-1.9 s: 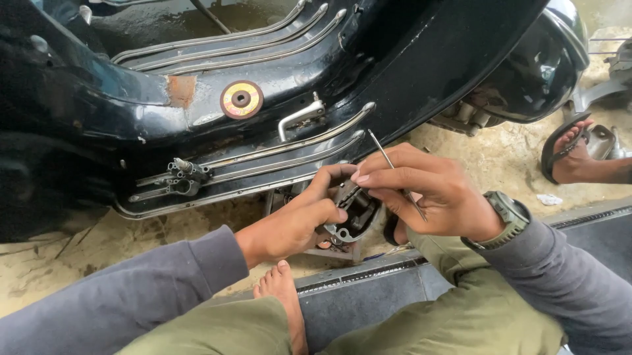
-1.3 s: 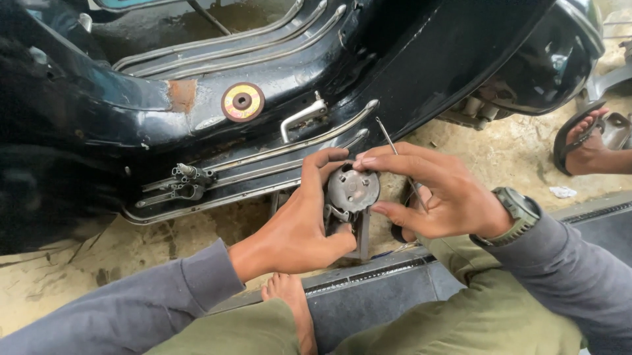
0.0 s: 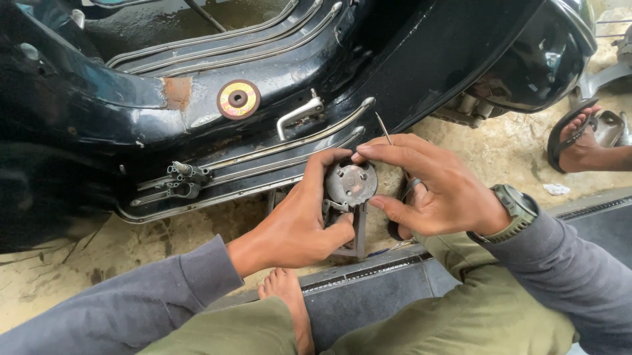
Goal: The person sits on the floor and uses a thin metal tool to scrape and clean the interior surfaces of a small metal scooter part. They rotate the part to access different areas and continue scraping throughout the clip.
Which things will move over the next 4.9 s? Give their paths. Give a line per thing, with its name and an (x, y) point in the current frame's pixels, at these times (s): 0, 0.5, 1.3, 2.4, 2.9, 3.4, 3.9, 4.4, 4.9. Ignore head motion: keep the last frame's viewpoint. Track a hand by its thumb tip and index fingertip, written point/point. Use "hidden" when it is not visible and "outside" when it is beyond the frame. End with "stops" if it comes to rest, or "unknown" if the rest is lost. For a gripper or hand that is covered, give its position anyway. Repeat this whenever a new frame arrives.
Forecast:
grey metal gear selector housing with round plate: (351, 187) (339, 182) (336, 185) (342, 190) (341, 191) (343, 189) (344, 184) stops
thin metal rod tool: (397, 156) (401, 148) (406, 146) (417, 171) (410, 175) (414, 180) (416, 182) (407, 195) (399, 200)
left hand: (351, 216)/(350, 157) (343, 199)/(338, 155) (326, 184)/(340, 158) (330, 188)/(350, 164) (327, 188)/(348, 163) (330, 186)/(351, 161) (331, 179)/(353, 158) stops
right hand: (372, 200)/(361, 147) (384, 193)/(372, 135) (382, 190)/(385, 112) (397, 174)/(386, 173) (387, 177)/(378, 181) (390, 181)/(392, 178) (396, 180)/(403, 178) (389, 189)/(396, 188) (382, 196)/(389, 192)

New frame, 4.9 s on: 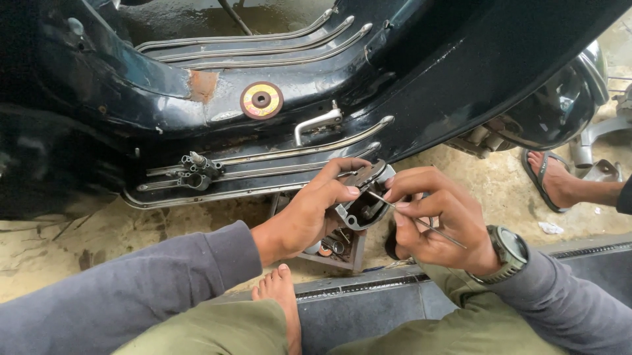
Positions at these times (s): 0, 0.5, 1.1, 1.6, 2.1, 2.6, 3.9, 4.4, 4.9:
thin metal rod tool: (417, 220) (416, 222) (410, 225) (405, 234) (405, 232) (404, 232) (403, 230) (401, 230) (395, 235)
left hand: (353, 190)/(370, 170) (354, 188)/(370, 168) (350, 180)/(368, 169) stops
right hand: (400, 214)/(407, 211) (399, 218)/(408, 215) (393, 221)/(400, 218) (388, 230)/(394, 227) (390, 226)/(397, 226) (387, 226)/(401, 227) (386, 225)/(396, 221) (384, 227)/(397, 223) (380, 231)/(389, 230)

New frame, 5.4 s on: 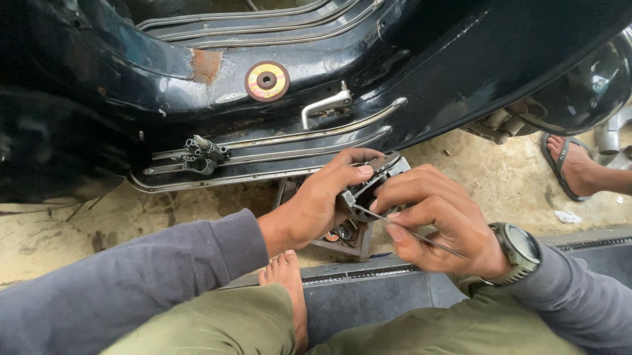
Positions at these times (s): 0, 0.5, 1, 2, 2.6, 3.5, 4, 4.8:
grey metal gear selector housing with round plate: (372, 184) (372, 185) (366, 186) (363, 183) (363, 181) (361, 182) (371, 182) (365, 239)
thin metal rod tool: (410, 231) (409, 234) (414, 222) (403, 222) (401, 220) (394, 219) (450, 166) (426, 222)
left hand: (365, 169)/(384, 160) (367, 167)/(385, 161) (359, 157)/(379, 154) (355, 155)/(373, 156) (354, 153)/(373, 157) (354, 152)/(372, 158) (367, 188)/(375, 149) (360, 283)/(378, 202)
right hand: (394, 228)/(400, 225) (395, 231)/(399, 228) (398, 216)/(409, 214) (387, 219)/(399, 220) (386, 216)/(398, 215) (385, 218)/(395, 218) (461, 174)/(462, 160) (382, 270)/(392, 194)

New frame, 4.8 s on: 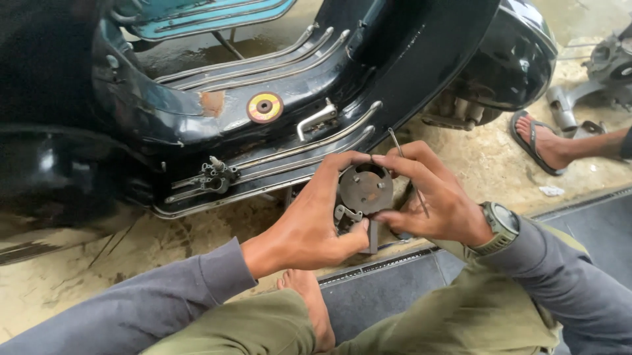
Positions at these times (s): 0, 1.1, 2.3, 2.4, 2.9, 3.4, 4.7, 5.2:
grey metal gear selector housing with round plate: (363, 193) (355, 252) (352, 235) (351, 231) (360, 212) (369, 200) (373, 185) (383, 198)
thin metal rod tool: (409, 173) (414, 231) (390, 217) (391, 213) (399, 192) (403, 182) (413, 175) (420, 176)
left hand: (365, 226)/(367, 159) (355, 286)/(359, 214) (362, 261)/(344, 204) (358, 254)/(342, 199) (365, 235)/(347, 184) (378, 219)/(364, 178) (389, 193)/(370, 168) (396, 205)/(376, 182)
right hand: (383, 221)/(379, 157) (381, 272)/(379, 222) (368, 257)/(363, 213) (369, 252)/(363, 209) (378, 229)/(370, 189) (382, 216)/(379, 183) (402, 194)/(402, 159) (405, 196)/(396, 165)

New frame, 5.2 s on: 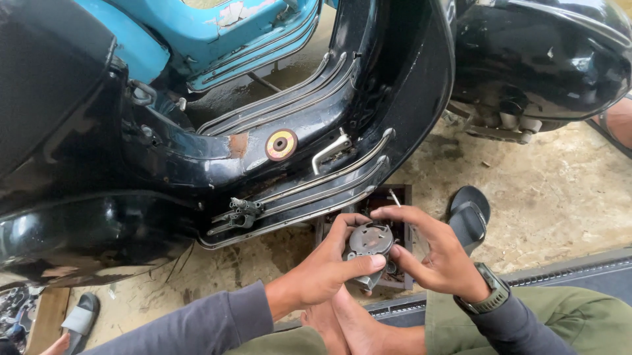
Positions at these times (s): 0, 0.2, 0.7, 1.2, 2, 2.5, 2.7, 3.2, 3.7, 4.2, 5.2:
thin metal rod tool: (410, 224) (408, 227) (408, 236) (411, 239) (409, 241) (411, 239) (412, 237) (416, 229) stops
right hand: (391, 247)/(382, 211) (391, 256)/(381, 215) (387, 251)/(376, 222) (388, 256)/(380, 225) (385, 258)/(378, 222) (384, 256)/(379, 220) (389, 253)/(383, 217) (389, 250)/(387, 211) (393, 251)/(386, 215) (394, 248)/(392, 208) (390, 250)/(391, 208)

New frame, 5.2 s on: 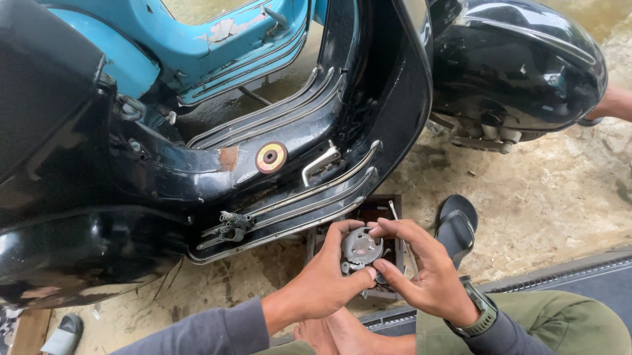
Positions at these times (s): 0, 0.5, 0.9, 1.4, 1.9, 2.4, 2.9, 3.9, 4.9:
grey metal gear selector housing with round plate: (361, 251) (366, 250) (365, 250) (366, 252) (366, 250) (368, 250) (367, 247) (350, 246) (354, 246)
thin metal rod tool: (404, 237) (407, 233) (405, 236) (403, 237) (402, 235) (406, 234) (407, 233) (409, 252) (409, 249)
left hand: (371, 271)/(364, 227) (376, 269)/(362, 227) (373, 272)/(364, 228) (376, 274)/(366, 223) (381, 276)/(361, 220) (375, 271)/(364, 221) (376, 268)/(373, 211) (354, 253)/(357, 213) (362, 257)/(363, 216)
right hand: (378, 261)/(378, 219) (387, 256)/(385, 209) (384, 256)/(379, 211) (380, 263)/(378, 212) (378, 262)/(378, 210) (383, 261)/(381, 206) (384, 263)/(384, 204) (388, 270)/(392, 207) (386, 263)/(389, 207)

